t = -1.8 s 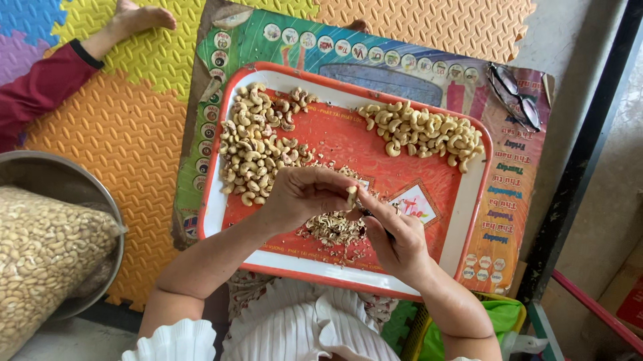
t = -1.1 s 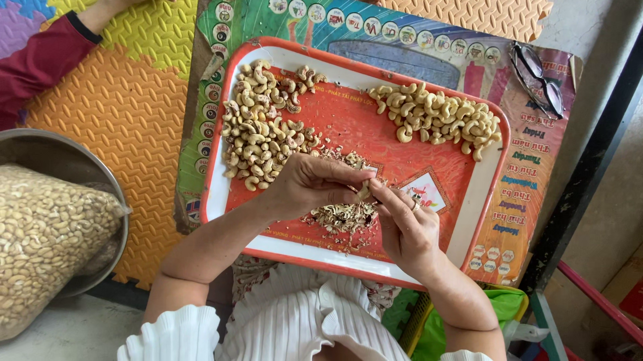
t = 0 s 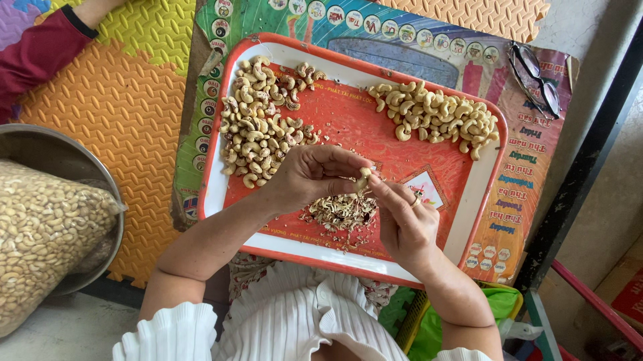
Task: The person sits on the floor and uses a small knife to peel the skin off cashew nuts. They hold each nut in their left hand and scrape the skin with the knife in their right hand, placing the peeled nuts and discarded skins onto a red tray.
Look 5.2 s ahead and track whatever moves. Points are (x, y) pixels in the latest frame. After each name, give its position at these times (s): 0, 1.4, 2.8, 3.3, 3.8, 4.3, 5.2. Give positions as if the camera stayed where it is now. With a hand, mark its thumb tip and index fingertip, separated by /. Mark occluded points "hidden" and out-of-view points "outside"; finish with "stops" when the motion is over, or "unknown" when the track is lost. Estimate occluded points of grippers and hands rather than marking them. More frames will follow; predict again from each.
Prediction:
small black-handled knife: hidden hidden (378, 200) (381, 213) (379, 205) (398, 200) (373, 173)
cashew nut: (363, 178) (362, 181) (361, 189) (358, 194) (346, 173) (374, 185) (362, 158)
left hand: (356, 192)/(366, 165) (356, 196)/(364, 171) (347, 199)/(356, 199) (349, 198)/(350, 194) (345, 181)/(344, 163) (362, 192)/(371, 186) (362, 164)/(361, 152)
right hand: (384, 196)/(369, 179) (380, 200)/(371, 180) (379, 207)/(369, 183) (387, 206)/(368, 185) (379, 212)/(372, 183) (364, 203)/(368, 177) (374, 177)/(367, 152)

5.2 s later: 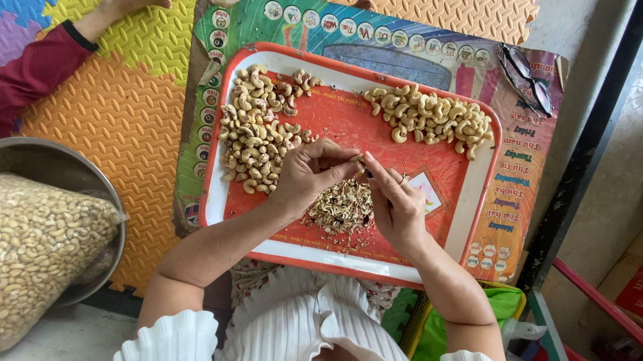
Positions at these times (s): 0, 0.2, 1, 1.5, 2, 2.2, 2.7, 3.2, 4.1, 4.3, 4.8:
small black-handled knife: (369, 174) (368, 173) (381, 184) (379, 189) (380, 193) (379, 193) (377, 198) (376, 214) (385, 222) (387, 224) (402, 204)
cashew nut: (358, 160) (356, 160) (361, 164) (364, 174) (363, 172) (364, 174) (366, 183) (364, 205) (369, 206) (369, 207) (335, 142)
left hand: (358, 166)/(357, 155) (362, 168)/(360, 156) (358, 174)/(355, 164) (356, 182)/(359, 176) (355, 185)/(359, 182) (356, 189)/(360, 187) (360, 201)/(363, 201) (366, 216)/(361, 218) (358, 208)/(360, 212) (354, 210)/(358, 211) (329, 152)/(330, 135)
right hand: (370, 179)/(362, 155) (372, 177)/(363, 156) (386, 188)/(372, 161) (387, 191)/(372, 167) (377, 198)/(370, 172) (379, 199)/(369, 175) (379, 202)/(372, 175) (383, 220)/(373, 200) (391, 220)/(376, 201) (393, 218)/(378, 201) (417, 212)/(407, 182)

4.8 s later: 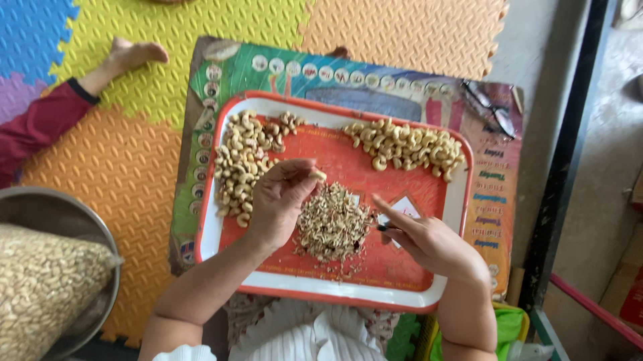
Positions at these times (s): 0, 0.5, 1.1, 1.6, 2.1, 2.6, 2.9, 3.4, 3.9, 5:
small black-handled knife: (385, 228) (388, 234) (355, 228) hidden hidden hidden hidden hidden (358, 214) (358, 226)
cashew nut: (318, 175) (332, 204) (342, 218) (342, 220) (344, 222) (342, 219) (343, 222) (343, 213) (346, 200) (343, 210)
left hand: (313, 184)/(313, 169) (324, 204)/(329, 197) (338, 216)/(342, 205) (339, 217)/(342, 207) (340, 218)/(342, 206) (339, 216)/(341, 204) (341, 218)/(344, 205) (340, 209)/(342, 197) (346, 213)/(346, 185) (346, 229)/(346, 196)
right hand: (399, 234)/(387, 207) (397, 242)/(393, 212) (363, 232)/(343, 215) (365, 231)/(345, 215) (364, 230)/(345, 216) (365, 230)/(346, 215) (363, 231)/(346, 216) (362, 224)/(344, 208) (359, 218)/(345, 200) (361, 228)/(343, 208)

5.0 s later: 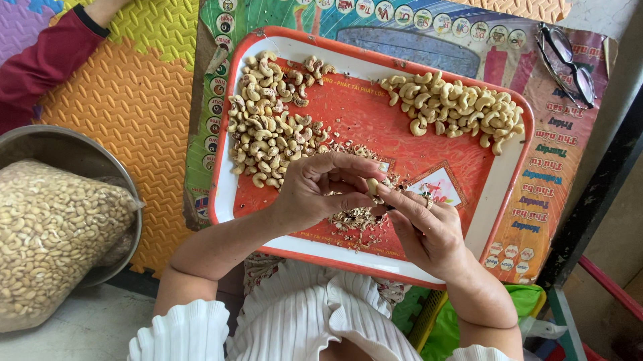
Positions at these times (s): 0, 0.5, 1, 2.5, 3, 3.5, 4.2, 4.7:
small black-handled knife: (388, 208) (393, 208) (398, 209) (393, 203) (398, 203) (396, 194) (401, 204) (397, 198)
left hand: (373, 207)/(377, 168) (374, 206)/(378, 171) (368, 203)/(372, 178) (369, 203)/(378, 175) (370, 197)/(380, 164) (371, 196)/(381, 159) (372, 197)/(382, 157) (368, 190)/(381, 150)
right hand: (391, 209)/(373, 185) (395, 202)/(380, 186) (391, 206)/(379, 181) (395, 204)/(383, 183) (392, 203)/(384, 175) (396, 201)/(385, 176) (396, 199)/(388, 177) (395, 203)/(389, 178)

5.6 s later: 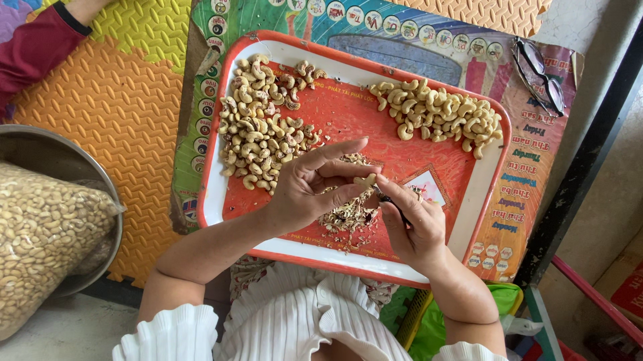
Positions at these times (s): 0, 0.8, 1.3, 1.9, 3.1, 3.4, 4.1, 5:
small black-handled knife: (392, 206) (411, 197) (415, 205) (511, 189) (499, 126) (504, 128) (498, 132) (498, 130)
cashew nut: (367, 180) (364, 184) (376, 188) (479, 155) hidden hidden hidden hidden
pile of unpeeled cashews: (260, 124) (260, 124) (260, 124) (260, 124) (265, 132) (267, 132) (262, 124) (257, 93)
left hand: (362, 194)/(366, 142) (362, 196)/(369, 152) (369, 196)/(376, 184) (373, 203)/(381, 194) (284, 77)/(297, 74) (277, 73)/(295, 68) (297, 132)/(301, 117) (311, 123)/(324, 120)
right hand: (382, 201)/(374, 177) (383, 198)/(384, 189) (379, 190)/(387, 188) (481, 161)/(481, 167) (485, 117)/(484, 109) (489, 117)/(490, 108) (483, 120)/(482, 113) (481, 121)/(481, 112)

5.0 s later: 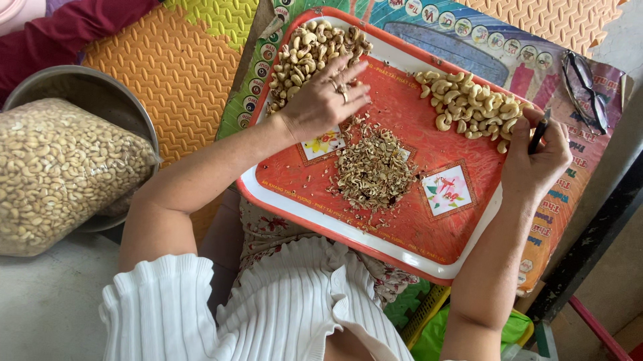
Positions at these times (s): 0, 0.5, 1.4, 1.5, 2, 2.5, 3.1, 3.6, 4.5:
small black-handled knife: (540, 131) (539, 131) (467, 123) (416, 92) (387, 65) (373, 70) (494, 187) (436, 160) (426, 164)
cashew nut: hidden hidden hidden hidden hidden hidden (491, 140) (419, 134) (412, 144)
left hand: (355, 101)/(369, 99) (357, 118)/(351, 118) (276, 144)/(284, 131) (278, 145)/(288, 137) (324, 113)/(335, 112) (334, 91)/(339, 84) (468, 135)/(493, 119) (412, 137)/(418, 122) (405, 158)/(415, 134)
right hand: (524, 120)/(525, 112) (525, 120)/(524, 112) (456, 108)/(453, 100) (409, 88)/(411, 78) (372, 65)/(379, 63) (355, 88)/(365, 64) (495, 198)/(503, 156) (433, 170)/(438, 135) (426, 171)/(423, 144)

